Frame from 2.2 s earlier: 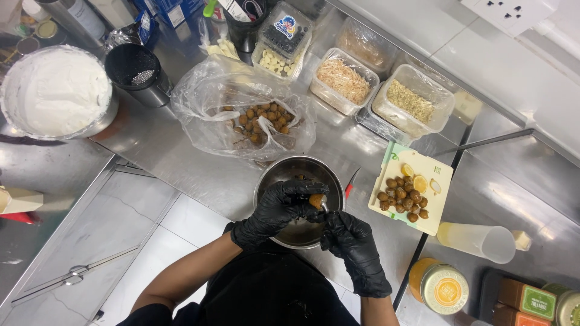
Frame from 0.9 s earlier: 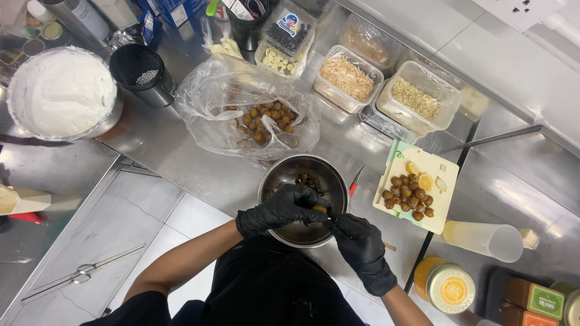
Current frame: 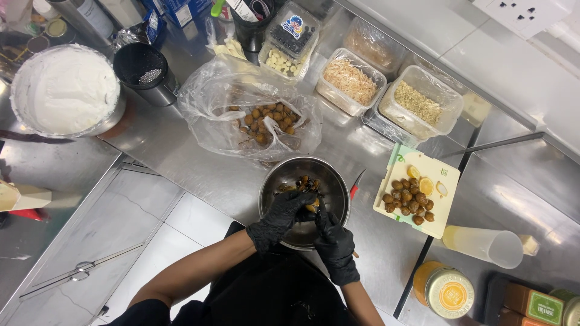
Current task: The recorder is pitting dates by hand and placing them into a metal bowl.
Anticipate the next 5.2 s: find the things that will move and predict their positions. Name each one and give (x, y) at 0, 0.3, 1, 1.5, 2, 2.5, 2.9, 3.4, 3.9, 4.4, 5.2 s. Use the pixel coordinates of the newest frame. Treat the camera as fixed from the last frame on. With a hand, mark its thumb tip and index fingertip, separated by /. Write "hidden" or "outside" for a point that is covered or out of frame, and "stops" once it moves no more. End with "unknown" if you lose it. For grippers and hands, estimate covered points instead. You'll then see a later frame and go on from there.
small metal pitting tool with wooden handle: (337, 232) (348, 242) (327, 218) (334, 213) (327, 213) (322, 214) (335, 216) (372, 220) (423, 228) (422, 216) (328, 199)
small round brown fruit: (313, 206) (313, 223) (315, 209) (312, 207) (314, 205) (313, 204) (317, 209) (364, 206) (430, 208) hidden hidden
left hand: (309, 196)/(315, 198) (312, 230)/(322, 217) (318, 217)/(325, 199) (319, 215)/(328, 199) (315, 211)/(322, 194) (313, 205)/(318, 196) (314, 210)/(318, 200) (313, 195)/(317, 188) (254, 124)/(257, 112) (252, 130)/(252, 120) (314, 203)/(325, 177)
right hand: (321, 232)/(319, 212) (331, 242)/(322, 227) (322, 230)/(322, 220) (337, 226)/(337, 214) (327, 221)/(326, 211) (321, 220)/(318, 214) (319, 215)/(334, 192) (366, 210)/(366, 204) (426, 208)/(426, 211) (429, 217)/(424, 212) (334, 210)/(330, 195)

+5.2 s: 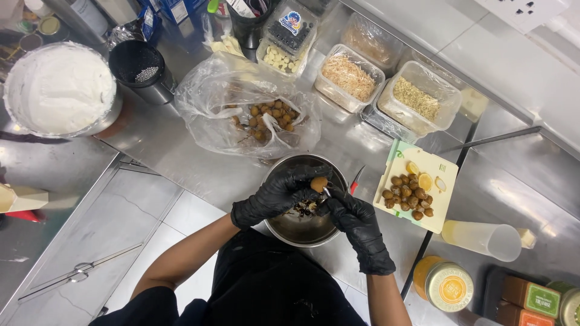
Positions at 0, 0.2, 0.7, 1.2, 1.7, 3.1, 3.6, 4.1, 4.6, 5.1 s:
small metal pitting tool with wooden handle: (327, 193) (325, 201) (325, 204) (327, 205) (333, 213) (354, 238) (358, 237) (326, 210) (330, 216) (440, 208)
small round brown fruit: (318, 184) (316, 194) (319, 200) (316, 187) (317, 193) (314, 223) (314, 216) (316, 210) (317, 210) (437, 200)
left hand: (314, 197)/(324, 171) (316, 212)/(328, 182) (313, 209)/(326, 191) (319, 199)/(321, 178) (314, 209)/(322, 180) (313, 234)/(321, 221) (313, 211)/(316, 211) (312, 206)/(319, 205) (316, 210)/(320, 208) (303, 208)/(306, 199)
right hand: (333, 204)/(329, 189) (332, 214)/(328, 197) (322, 221)/(318, 203) (327, 214)/(323, 205) (336, 219)/(328, 220) (324, 237)/(323, 231) (329, 232)/(327, 219) (330, 224)/(329, 213) (318, 226)/(327, 197) (433, 196)/(440, 197)

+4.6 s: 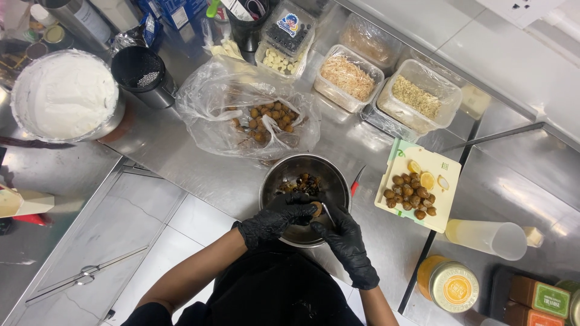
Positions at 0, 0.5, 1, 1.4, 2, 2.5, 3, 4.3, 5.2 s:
small metal pitting tool with wooden handle: (328, 215) (442, 204) (445, 216) (411, 179) (295, 172) (284, 170) (304, 196) (327, 210) (322, 213)
small round brown fruit: (315, 209) (438, 196) (435, 201) stops
small round brown fruit: hidden hidden hidden hidden hidden (268, 160) (293, 194) (318, 197) (314, 211)
left hand: (313, 209)/(318, 207) (301, 208)/(305, 198) (251, 130)/(250, 124) (229, 114)/(229, 106) (251, 123)/(248, 107) (272, 176)/(271, 143) (295, 205)/(302, 181) (315, 210)/(324, 184) (308, 213)/(319, 208)
right hand: (316, 225)/(325, 196) (434, 193)/(441, 193) (443, 201)/(444, 202) (408, 179)/(412, 170) (297, 183)/(295, 172) (290, 184)/(285, 164) (309, 211)/(300, 198) (338, 223)/(329, 214) (325, 227)/(317, 220)

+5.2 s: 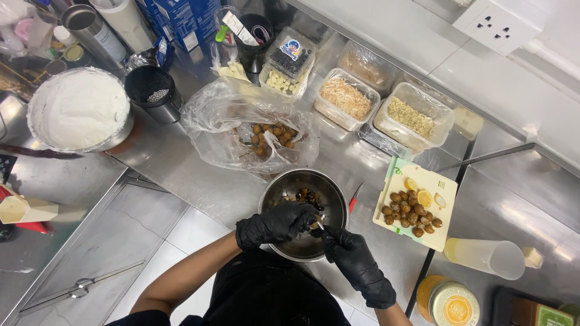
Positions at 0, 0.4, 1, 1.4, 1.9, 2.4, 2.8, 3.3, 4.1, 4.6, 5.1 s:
small metal pitting tool with wooden handle: (322, 226) (331, 226) (324, 230) (326, 236) (351, 239) (351, 237) (346, 244) (334, 222) (334, 221) (413, 218) (443, 220)
small round brown fruit: (314, 224) (322, 217) (318, 220) (314, 228) (317, 210) (309, 214) (311, 219) (318, 213) (314, 218) (386, 215) (437, 213)
left hand: (308, 225)/(319, 220) (317, 231)/(330, 210) (313, 224)/(321, 211) (312, 238)/(319, 227) (315, 217)/(322, 205) (309, 218)/(314, 208) (311, 218)/(319, 215) (313, 210)/(321, 201) (306, 212)/(313, 206) (308, 225)/(313, 225) (291, 180)/(288, 177)
right hand: (324, 240)/(316, 233) (335, 230)/(325, 234) (325, 245)/(318, 231) (331, 246)/(327, 233) (327, 236)/(324, 216) (326, 236)/(324, 222) (321, 246)/(321, 224) (329, 232)/(333, 210) (325, 229)/(328, 216) (401, 213)/(404, 211) (435, 214)/(439, 213)

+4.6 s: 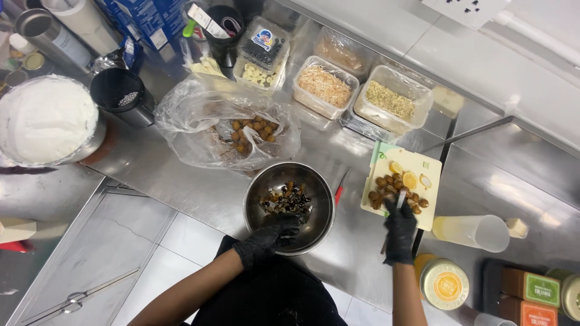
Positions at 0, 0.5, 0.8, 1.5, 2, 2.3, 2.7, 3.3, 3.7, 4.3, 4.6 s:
small metal pitting tool with wooden handle: (399, 205) (429, 204) (431, 203) (417, 206) (356, 207) (354, 208) (340, 205) (333, 206) (329, 203) (301, 196) (303, 207)
small round brown fruit: (370, 205) (423, 198) (425, 199) (419, 194) stops
small round brown fruit: hidden hidden hidden hidden hidden hidden hidden hidden hidden (288, 183) (290, 196)
left hand: (295, 221)/(300, 220) (275, 176)/(272, 174) (233, 134)/(234, 130) (249, 107)/(238, 112) (259, 135)/(255, 126) (239, 125)/(239, 119) (255, 155)/(259, 139) (225, 125)/(221, 122) (236, 136)/(230, 131) (287, 194)/(295, 170) (290, 210)/(299, 185)
right hand: (386, 201)/(390, 199) (421, 199)/(426, 197) (425, 204)/(427, 195) (412, 208)/(418, 199) (352, 214)/(354, 201) (350, 216)/(352, 202) (337, 213)/(339, 199) (331, 215)/(333, 204) (328, 215)/(330, 203) (307, 209)/(304, 189) (310, 222)/(307, 202)

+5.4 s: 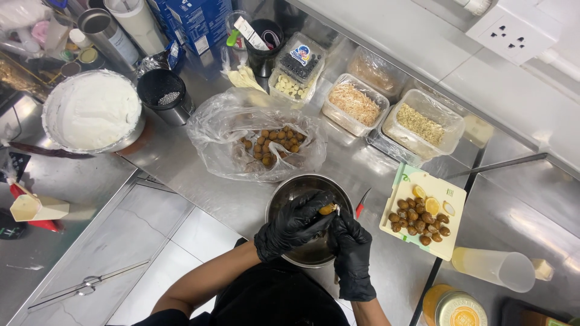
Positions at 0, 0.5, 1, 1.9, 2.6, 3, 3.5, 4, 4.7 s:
small metal pitting tool with wooden handle: (338, 212) (345, 217) (327, 217) (330, 224) (330, 221) (331, 228) (360, 239) (333, 221) (334, 234)
small round brown fruit: (327, 209) (309, 189) (320, 201) (323, 214) (324, 212) (320, 220) (321, 215) (322, 208) (327, 238)
left hand: (327, 221)/(333, 207) (310, 200)/(315, 182) (318, 214)/(323, 187) (314, 220)/(330, 202) (321, 226)/(333, 205) (318, 232)/(329, 214) (321, 228)/(330, 211) (319, 212)/(323, 202) (320, 233)/(329, 227)
right hand: (336, 223)/(334, 212) (345, 229)/(342, 220) (334, 234)/(327, 225) (330, 232)/(325, 230) (335, 234)/(330, 226) (334, 237)/(332, 226) (335, 236)/(333, 221) (332, 229)/(333, 208) (329, 244)/(330, 231)

